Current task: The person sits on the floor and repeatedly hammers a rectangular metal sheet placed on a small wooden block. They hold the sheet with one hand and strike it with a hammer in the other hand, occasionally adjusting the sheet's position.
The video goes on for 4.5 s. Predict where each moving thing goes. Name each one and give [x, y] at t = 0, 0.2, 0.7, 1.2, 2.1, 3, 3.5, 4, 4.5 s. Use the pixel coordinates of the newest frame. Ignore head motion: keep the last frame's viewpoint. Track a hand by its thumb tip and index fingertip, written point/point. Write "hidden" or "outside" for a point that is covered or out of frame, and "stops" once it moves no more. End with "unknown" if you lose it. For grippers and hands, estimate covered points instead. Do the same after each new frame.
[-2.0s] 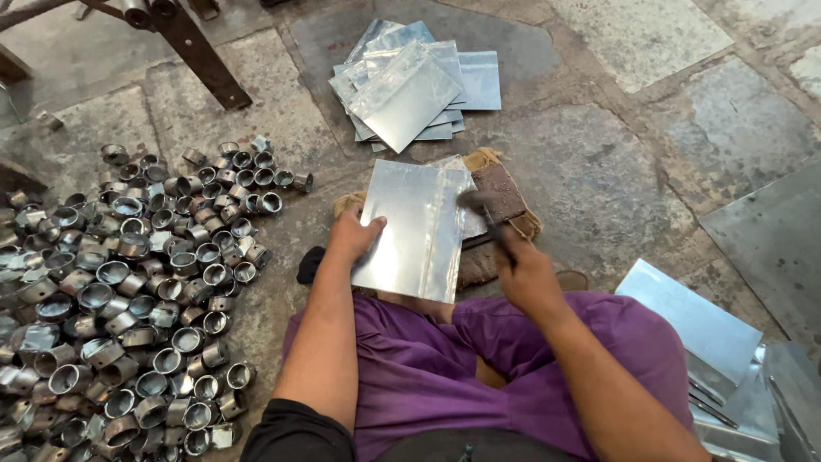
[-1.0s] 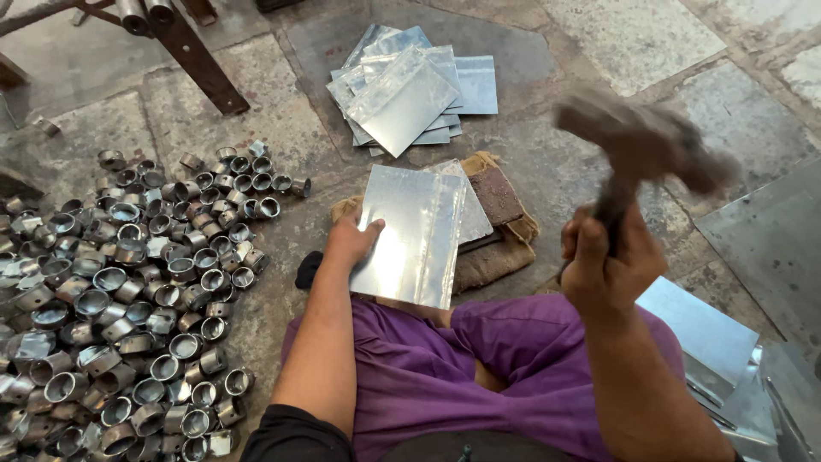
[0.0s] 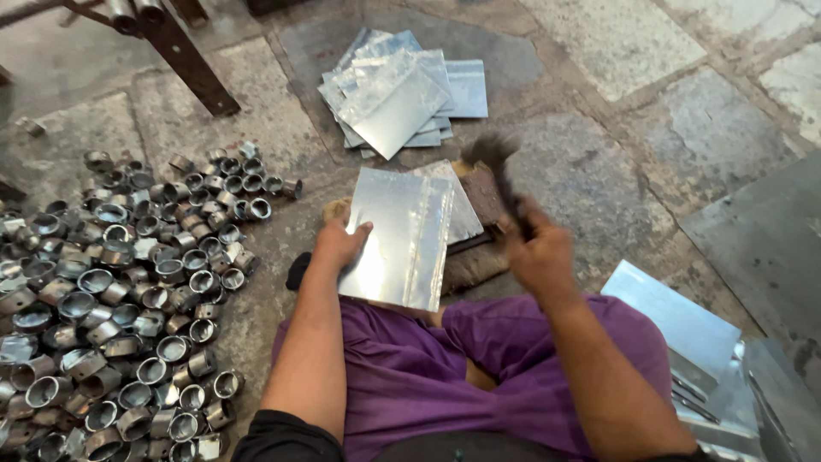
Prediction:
ball-peen hammer: [504, 187] [586, 168] [550, 153] [518, 161] [510, 167] [508, 212] [483, 228] [472, 244] [455, 228]
metal sheet with flattened seam: [396, 237] [398, 239] [399, 242] [398, 240] [396, 231] [390, 215] [388, 211] [388, 211] [400, 212]
left hand: [370, 226]/[345, 207] [371, 226]/[347, 209] [371, 225]/[348, 208] [371, 229]/[349, 211] [363, 218]/[352, 210] [350, 212]/[344, 213] [348, 211]/[342, 209] [354, 213]/[345, 210] [365, 215]/[355, 212]
right hand: [506, 223]/[519, 198] [550, 213]/[556, 194] [536, 201]/[545, 175] [516, 209]/[526, 187] [510, 205]/[516, 191] [502, 247]/[506, 229] [482, 256]/[488, 236] [481, 267]/[489, 247] [474, 256]/[478, 235]

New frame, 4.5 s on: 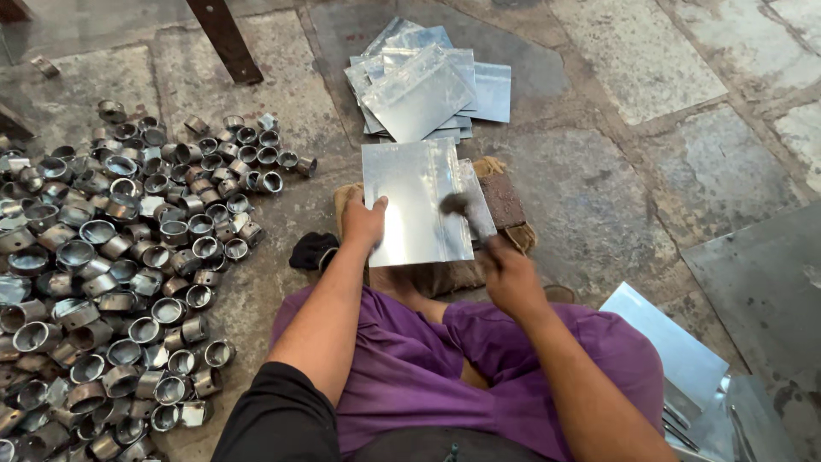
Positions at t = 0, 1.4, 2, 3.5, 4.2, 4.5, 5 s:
ball-peen hammer: [472, 225] [486, 203] [514, 197] [549, 247] stops
metal sheet with flattened seam: [416, 203] [426, 216] [413, 222] [424, 91] stops
metal sheet with raised folded edge: [667, 341] [667, 341] [667, 341] [667, 341] [658, 330] [683, 326] [730, 270]
left hand: [383, 201]/[373, 197] [395, 212]/[381, 208] [376, 209]/[373, 211] [348, 195]/[344, 195] [346, 196]/[343, 196] [365, 195]/[362, 194] [477, 231]/[473, 218]
right hand: [493, 252]/[500, 232] [488, 228]/[494, 209] [497, 220]/[503, 212] [660, 287]/[676, 291] [681, 370]/[703, 383] [696, 362]/[718, 355] [737, 257]/[736, 218]

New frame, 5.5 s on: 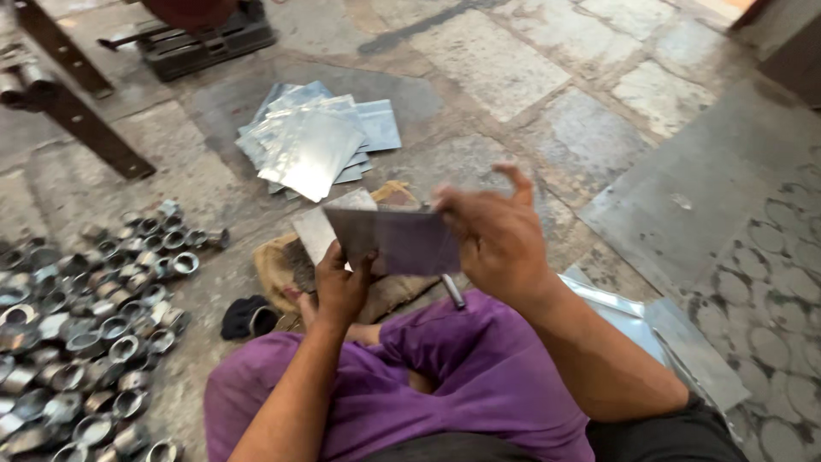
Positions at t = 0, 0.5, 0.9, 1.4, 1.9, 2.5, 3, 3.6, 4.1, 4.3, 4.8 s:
ball-peen hammer: [448, 282] [453, 243] [447, 247] [448, 242] [597, 189] [433, 221] [439, 268] [596, 300] [626, 239] [487, 258] [618, 252]
metal sheet with raised folded edge: [395, 241] [329, 222] [256, 199] [332, 219] [326, 212] [325, 210] [331, 210] [333, 210] [336, 215] stops
left hand: [373, 253]/[364, 238] [300, 240]/[295, 240] [310, 227]/[315, 232] [322, 234]/[309, 235] [325, 228]/[305, 230] [325, 230]/[301, 230] [328, 229]/[303, 223] [332, 229]/[291, 217] [331, 233]/[293, 222] stops
right hand: [455, 210]/[446, 184] [449, 263]/[462, 246] [439, 270]/[446, 254] [445, 261]/[447, 262] [473, 259]/[479, 251] [455, 273]/[457, 263] [448, 289]/[452, 266] [463, 289]/[470, 274] [561, 236]/[577, 227] [451, 293]/[456, 277] [531, 256]/[550, 235]

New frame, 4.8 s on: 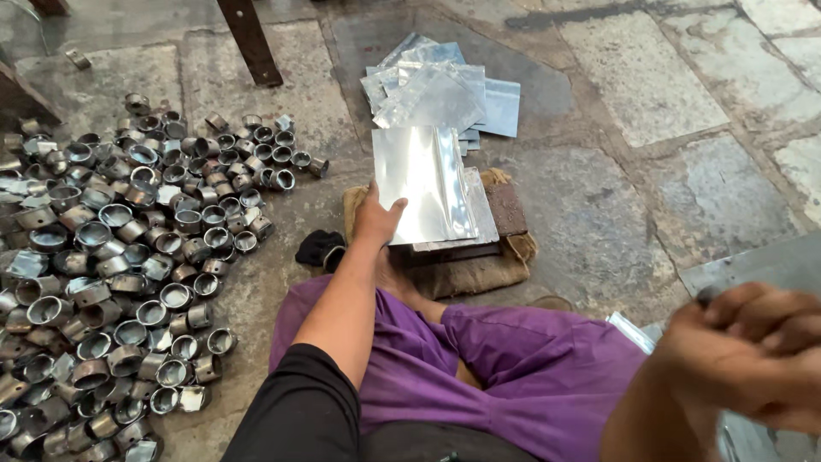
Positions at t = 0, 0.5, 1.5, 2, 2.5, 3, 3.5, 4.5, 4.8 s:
ball-peen hammer: [757, 314] [719, 254] [607, 283] [787, 287] [529, 199] [474, 242] [736, 300] [522, 222] [751, 314]
metal sheet with raised folded edge: [423, 185] [424, 187] [427, 190] [428, 191] [427, 191] [427, 196] [429, 197] [427, 209] [425, 211]
right hand: [628, 285]/[659, 269] [630, 283]/[635, 279] [548, 291]/[559, 276] [711, 257]/[733, 249] [524, 256]/[533, 246] [495, 279]/[505, 261] [684, 296]/[686, 266] [524, 254]/[533, 242] [725, 309]/[706, 281]

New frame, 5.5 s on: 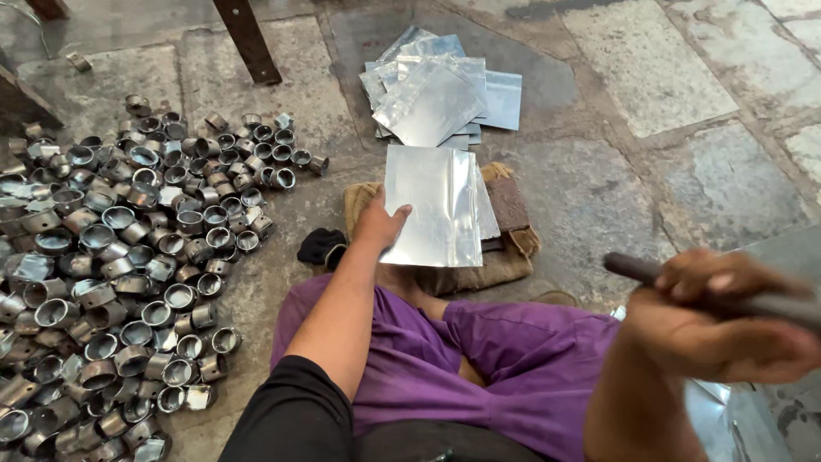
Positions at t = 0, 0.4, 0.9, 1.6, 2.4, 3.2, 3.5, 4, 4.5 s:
ball-peen hammer: [763, 305] [571, 181] [485, 226] [497, 224] [511, 207] [699, 125] [675, 283] [770, 257] [543, 176]
metal sheet with raised folded edge: [431, 205] [434, 208] [430, 210] [428, 212] [429, 216] [433, 221] [433, 220] [433, 228] [430, 229]
right hand: [723, 303]/[713, 269] [569, 231]/[579, 209] [490, 253]/[504, 241] [503, 248]/[512, 245] [519, 248]/[535, 224] [648, 210]/[650, 196] [582, 270]/[588, 256] [720, 259]/[710, 241] [551, 234]/[560, 209]

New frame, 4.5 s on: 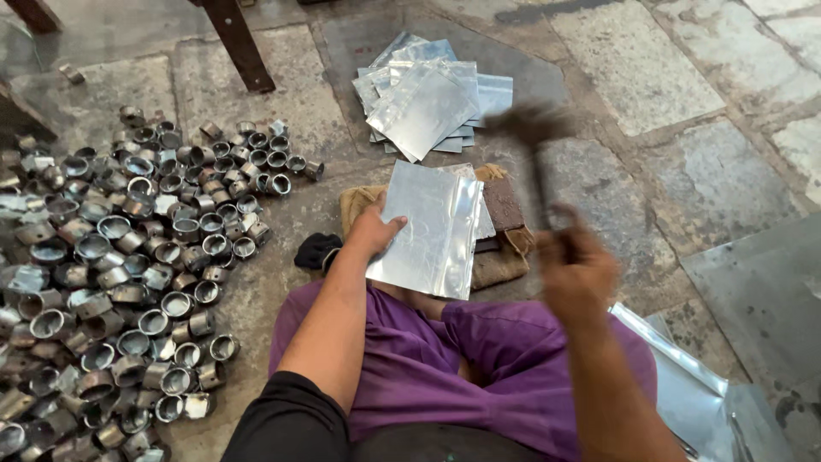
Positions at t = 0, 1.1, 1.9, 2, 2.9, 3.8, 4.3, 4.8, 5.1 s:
ball-peen hammer: [538, 177] [516, 232] [499, 209] [549, 170] [758, 235] [554, 228] [778, 243] [615, 118] [560, 215]
right hand: [545, 233]/[555, 209] [519, 258]/[529, 243] [515, 244]/[520, 230] [554, 227]/[560, 209] [757, 253]/[728, 239] [552, 254]/[557, 238] [685, 255]/[709, 218] [588, 210]/[602, 183] [547, 249]/[558, 223]

